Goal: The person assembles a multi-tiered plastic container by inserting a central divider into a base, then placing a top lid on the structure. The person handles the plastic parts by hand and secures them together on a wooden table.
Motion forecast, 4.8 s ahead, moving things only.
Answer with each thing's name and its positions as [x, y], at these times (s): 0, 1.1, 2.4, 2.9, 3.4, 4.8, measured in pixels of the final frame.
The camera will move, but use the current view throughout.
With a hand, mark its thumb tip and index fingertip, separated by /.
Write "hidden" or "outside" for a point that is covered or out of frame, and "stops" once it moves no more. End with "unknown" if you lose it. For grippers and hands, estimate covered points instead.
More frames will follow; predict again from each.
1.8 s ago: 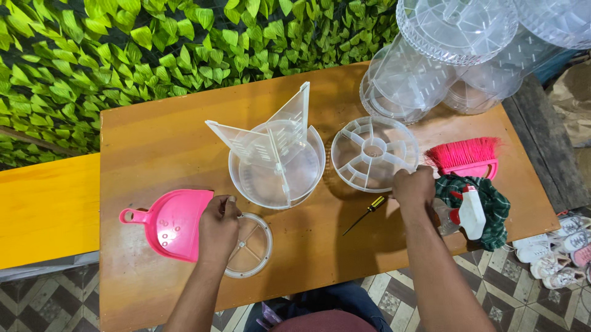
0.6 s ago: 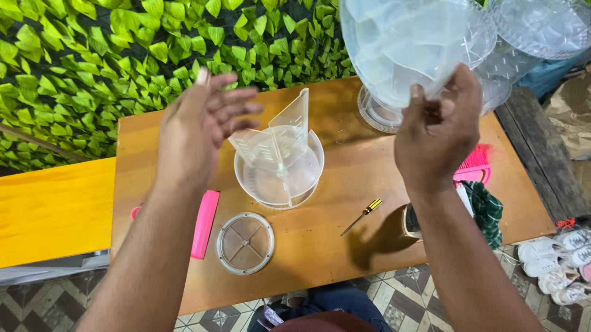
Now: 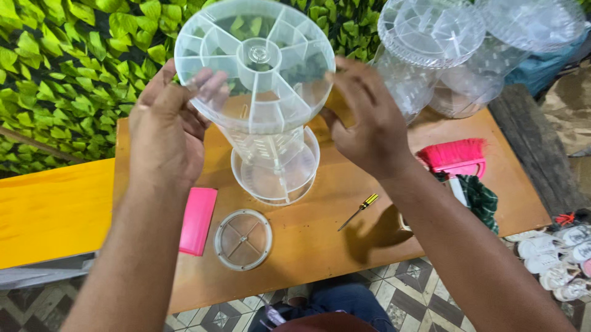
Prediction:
round clear plastic compartment lid: [255, 65] [257, 117] [260, 125] [288, 118] [403, 182] [364, 161]
left hand: [193, 81]/[196, 59] [211, 153]/[210, 153] [219, 166]/[219, 165] [242, 172]/[225, 153] [298, 186]/[308, 166] [274, 219]/[274, 208]
right hand: [332, 112]/[333, 77] [305, 94]/[292, 80] [304, 92]/[292, 87] [352, 105]/[339, 82] [451, 186]/[460, 153] [360, 199]/[363, 189]

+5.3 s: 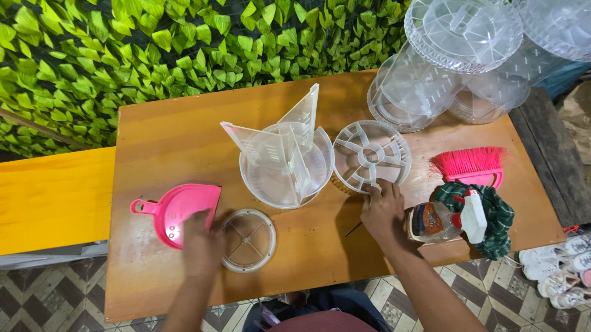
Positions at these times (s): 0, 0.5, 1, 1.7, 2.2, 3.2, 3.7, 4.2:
clear plastic organizer base with upright dividers: [285, 160] [285, 160] [289, 158] [303, 162] [299, 163] stops
left hand: [216, 226]/[210, 210] [186, 222]/[184, 218] [193, 210]/[191, 205] [256, 170]/[260, 165] [254, 180]/[257, 175] [271, 193]/[273, 187] [271, 191]/[276, 188] [269, 199]/[279, 189]
right hand: [367, 196]/[370, 189] [342, 209]/[347, 201] [295, 209]/[306, 206] [330, 205]/[340, 189] [326, 204]/[323, 208] [317, 197]/[314, 202] [317, 196]/[314, 201] [320, 194]/[317, 199]

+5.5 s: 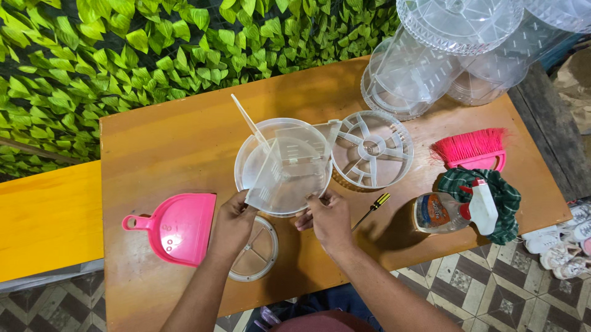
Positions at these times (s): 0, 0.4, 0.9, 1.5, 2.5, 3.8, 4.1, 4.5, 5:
left hand: [258, 200]/[262, 193] [252, 210]/[256, 206] [290, 224]/[298, 226] [285, 205]/[295, 204] [261, 221]/[268, 222] [172, 240]/[172, 233] [160, 251]/[156, 246] [163, 246]/[162, 247] [182, 233]/[179, 231]
right hand: [308, 194]/[306, 200] [322, 186]/[313, 196] [325, 179]/[319, 186] [326, 170]/[322, 175] [317, 183]/[312, 179] [311, 194]/[307, 189] stops

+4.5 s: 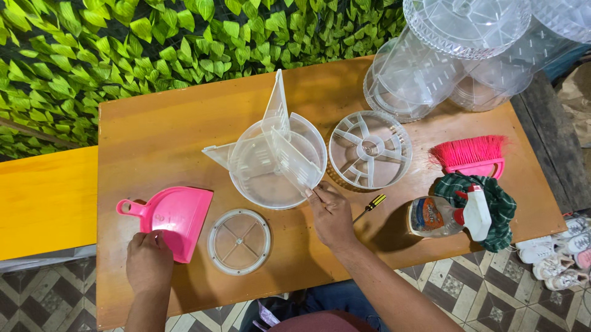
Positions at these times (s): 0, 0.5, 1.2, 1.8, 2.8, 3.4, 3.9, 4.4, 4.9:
left hand: [160, 235]/[159, 236] [178, 222]/[175, 221] [295, 180]/[294, 178] [297, 183]/[295, 178] [297, 189]/[294, 184] [299, 193]/[296, 194] [304, 192]/[295, 193] [295, 188]/[294, 190] [257, 197]/[255, 188]
right hand: [308, 193]/[304, 188] [308, 192]/[305, 187] [310, 191]/[307, 190] [311, 191]/[308, 189] [315, 183]/[311, 190] [312, 183]/[311, 195] [313, 185]/[310, 191] [312, 185]/[309, 194] [321, 171]/[316, 184]

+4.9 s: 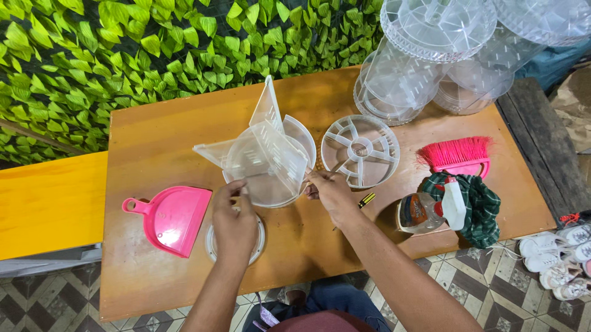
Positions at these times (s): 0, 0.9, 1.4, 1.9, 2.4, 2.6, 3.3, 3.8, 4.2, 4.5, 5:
left hand: [246, 191]/[244, 184] [258, 203]/[258, 199] [246, 197]/[246, 192] [213, 190]/[204, 175] [259, 133]/[255, 109] [269, 132]/[271, 120] [278, 137]/[273, 142] [211, 157]/[204, 142] [243, 202]/[251, 202] [245, 201]/[250, 199] [251, 199]/[252, 199]
right hand: [309, 170]/[304, 182] [308, 196]/[307, 188] [293, 219]/[296, 211] [359, 193]/[353, 199] [317, 163]/[320, 158] [317, 161]/[317, 158] [310, 151]/[314, 128] [310, 149]/[307, 142] [308, 148]/[303, 145] stops

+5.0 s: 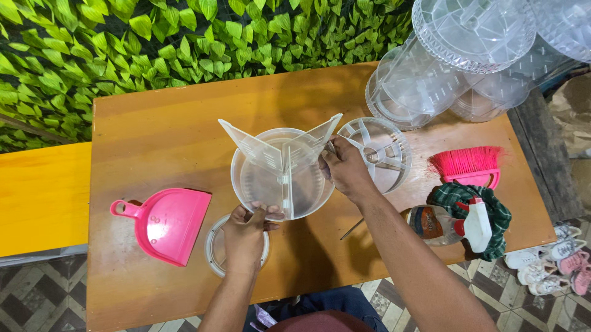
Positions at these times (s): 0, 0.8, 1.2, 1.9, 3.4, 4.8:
round clear plastic compartment lid: [372, 155] [372, 155] [372, 155] [372, 155] [397, 157] [288, 132]
clear plastic organizer base with upright dividers: [284, 171] [290, 170] [288, 169] [287, 167] [299, 178] [285, 173]
left hand: [262, 205]/[263, 204] [268, 203]/[273, 202] [270, 212]/[275, 208] [253, 218]/[265, 212] [307, 171]/[227, 118] [246, 147]/[234, 121]
right hand: [324, 152]/[319, 148] [329, 153]/[326, 150] [329, 151]/[323, 146] [356, 146]/[345, 141] [388, 222]/[402, 195] [343, 210]/[325, 168]

